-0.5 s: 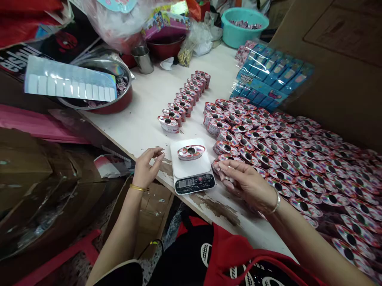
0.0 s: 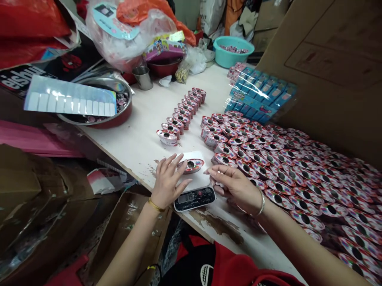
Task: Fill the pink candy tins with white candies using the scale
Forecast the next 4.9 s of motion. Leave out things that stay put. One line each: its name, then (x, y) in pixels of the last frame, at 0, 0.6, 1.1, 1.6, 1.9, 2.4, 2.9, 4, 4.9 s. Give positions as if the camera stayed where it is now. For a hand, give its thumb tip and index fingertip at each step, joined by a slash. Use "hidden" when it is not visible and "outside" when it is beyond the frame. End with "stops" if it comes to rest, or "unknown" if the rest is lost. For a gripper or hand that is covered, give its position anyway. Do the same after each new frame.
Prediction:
pink oval candy tin: (192, 166) (204, 141) stops
pink oval candy tin: (167, 137) (167, 137) (168, 138) (193, 164) (190, 168) stops
handful of white candies: (214, 169) (229, 175) (222, 178) (225, 189) (230, 195) (224, 175) hidden hidden hidden
left hand: (189, 180)/(190, 162) (204, 143)/(208, 138) (165, 142)/(166, 138) (194, 169)/(191, 162) (181, 165)/(175, 153) (166, 175)/(167, 167) (188, 179)/(190, 162) (177, 176)/(174, 162) (174, 176)/(172, 162)
right hand: (208, 170)/(207, 175) (226, 174)/(221, 181) (218, 178)/(214, 186) (221, 189)/(219, 197) (222, 197)/(219, 196) (212, 177)/(212, 175) (191, 164)/(186, 163) (189, 160)/(187, 163) (201, 150)/(198, 152)

